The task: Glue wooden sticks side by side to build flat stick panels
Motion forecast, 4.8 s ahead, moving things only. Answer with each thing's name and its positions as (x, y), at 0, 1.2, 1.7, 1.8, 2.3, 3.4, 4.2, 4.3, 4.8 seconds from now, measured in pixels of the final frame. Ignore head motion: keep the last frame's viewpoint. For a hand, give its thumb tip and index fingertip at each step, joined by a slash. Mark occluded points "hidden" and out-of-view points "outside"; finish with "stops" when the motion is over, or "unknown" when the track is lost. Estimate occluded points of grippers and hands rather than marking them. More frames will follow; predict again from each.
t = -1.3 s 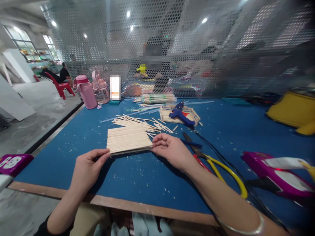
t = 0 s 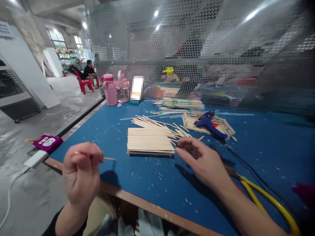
thin wooden stick: (101, 158) (152, 155) (154, 153) (154, 153) (156, 153) (151, 151) stops
left hand: (95, 150)/(106, 151) (131, 158)/(130, 157) (134, 154)/(133, 152) (134, 154)/(134, 153) (135, 151)/(136, 152) (129, 149)/(131, 150) (128, 148)/(131, 150) (128, 149)/(131, 150) (125, 148)/(130, 149)
right hand: (176, 148)/(178, 146) (175, 157)/(179, 164) (175, 158)/(177, 154) (175, 157)/(177, 154) (176, 152)/(177, 154) (176, 150)/(175, 155) (175, 149)/(172, 156) (175, 149)/(171, 154) (175, 149)/(171, 153)

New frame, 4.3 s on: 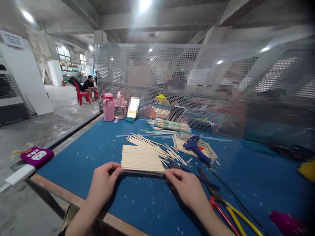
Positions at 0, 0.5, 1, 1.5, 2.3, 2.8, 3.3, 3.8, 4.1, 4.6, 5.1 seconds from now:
thin wooden stick: (143, 170) (142, 170) (142, 171) (138, 176) (155, 174) (147, 162) (137, 167) (145, 189) (145, 181) (136, 165) (137, 167)
blue-handled cutting pliers: (173, 167) (173, 167) (173, 167) (173, 167) (173, 167) (186, 178) (203, 159) (170, 152) (186, 155) (168, 159) (164, 161)
left hand: (122, 167)/(124, 168) (119, 166)/(123, 167) (119, 165)/(122, 168) (127, 169)/(129, 176) (151, 151)/(151, 152) (150, 133)/(150, 138) (151, 144)/(149, 149) (163, 171)/(165, 181) (157, 160)/(160, 170) (150, 146)/(150, 153) (152, 148)/(148, 156)
right hand: (165, 170)/(161, 175) (165, 170)/(161, 173) (165, 170)/(160, 173) (154, 175)/(148, 167) (149, 153)/(149, 161) (174, 160)/(181, 171) (195, 164)/(198, 170) (169, 153)/(164, 151) (187, 148)/(172, 150) (175, 174)/(160, 154) (170, 174)/(152, 159)

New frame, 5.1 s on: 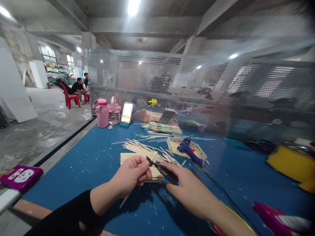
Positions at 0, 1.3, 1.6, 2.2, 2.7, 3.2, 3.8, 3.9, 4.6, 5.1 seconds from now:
thin wooden stick: (138, 180) (134, 189) (145, 174) (141, 182) (142, 180) (141, 179) stops
blue-handled cutting pliers: (165, 172) (182, 181) (190, 178) stops
left hand: (152, 159)/(148, 167) (138, 148)/(137, 157) (134, 166)/(131, 167) (122, 182)/(118, 179) (121, 180)/(122, 180) (121, 178)/(119, 178) (121, 180)/(120, 174) (121, 180)/(120, 174) (121, 180)/(119, 178) (122, 180)/(118, 178)
right hand: (170, 183)/(152, 168) (172, 167)/(180, 162) (168, 185)/(162, 182) (164, 181)/(159, 184) (164, 179)/(163, 183) (163, 178)/(161, 179) (160, 175)/(161, 179) (160, 175)/(161, 178) (161, 177)/(161, 179) (162, 177)/(161, 178)

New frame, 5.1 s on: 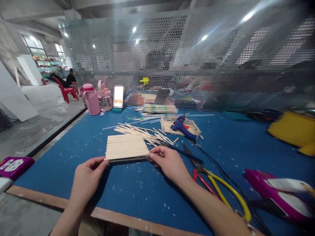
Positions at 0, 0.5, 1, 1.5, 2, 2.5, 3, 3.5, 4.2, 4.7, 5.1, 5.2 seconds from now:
thin wooden stick: (127, 158) (128, 159) (128, 157) (129, 157) (127, 157) (128, 151) (120, 162) (123, 167) (126, 173) (128, 164) stops
blue-handled cutting pliers: (177, 150) (177, 150) (177, 150) (177, 150) (177, 150) (177, 150) (169, 152) (164, 132) (170, 136) (161, 149) (158, 152) (157, 153)
left hand: (108, 160)/(107, 159) (108, 160)/(108, 159) (107, 158)/(108, 158) (107, 158)/(108, 159) (106, 158)/(109, 160) (113, 147)/(115, 146) (138, 129)/(138, 131) (148, 148)/(147, 141) (149, 150)/(153, 154) (145, 144)/(150, 148) (145, 146)/(145, 161) (145, 147)/(144, 162)
right hand: (150, 154)/(150, 155) (151, 157)/(148, 155) (149, 154)/(148, 156) (147, 153)/(149, 156) (148, 153)/(149, 156) (149, 154)/(149, 154) (169, 158)/(174, 163) (179, 146)/(179, 148) (174, 170)/(154, 135) (172, 166)/(154, 138) (172, 170)/(153, 140) (172, 170)/(152, 140)

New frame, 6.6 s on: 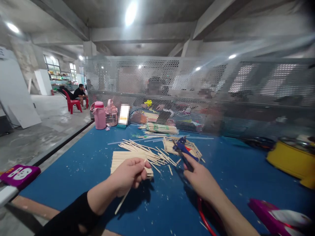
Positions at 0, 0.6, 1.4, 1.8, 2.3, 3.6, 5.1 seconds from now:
thin wooden stick: (129, 189) (133, 181) (132, 176) (131, 176) (131, 175) (131, 174) (133, 176)
blue-handled cutting pliers: (185, 157) (174, 166) stops
left hand: (150, 160)/(150, 167) (119, 172)/(116, 170) (106, 172)/(108, 173) (110, 174)/(112, 173) (112, 174)/(112, 176) (111, 173)/(114, 173) (117, 175)/(111, 184)
right hand: (181, 169)/(173, 154) (158, 180)/(153, 176) (153, 174)/(149, 177) (152, 174)/(149, 176) (152, 173)/(150, 176) (149, 170)/(152, 173) (149, 171)/(153, 173)

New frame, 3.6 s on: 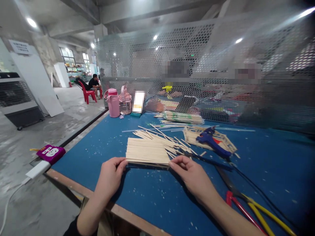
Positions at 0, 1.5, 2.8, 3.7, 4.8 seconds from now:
left hand: (126, 160)/(129, 160) (132, 163)/(126, 170) (128, 167)/(124, 171) (128, 167)/(124, 171) (124, 165)/(123, 165)
right hand: (167, 161)/(171, 165) (168, 162)/(173, 164) (169, 168)/(171, 168) (168, 168)/(171, 169) (167, 166)/(170, 168)

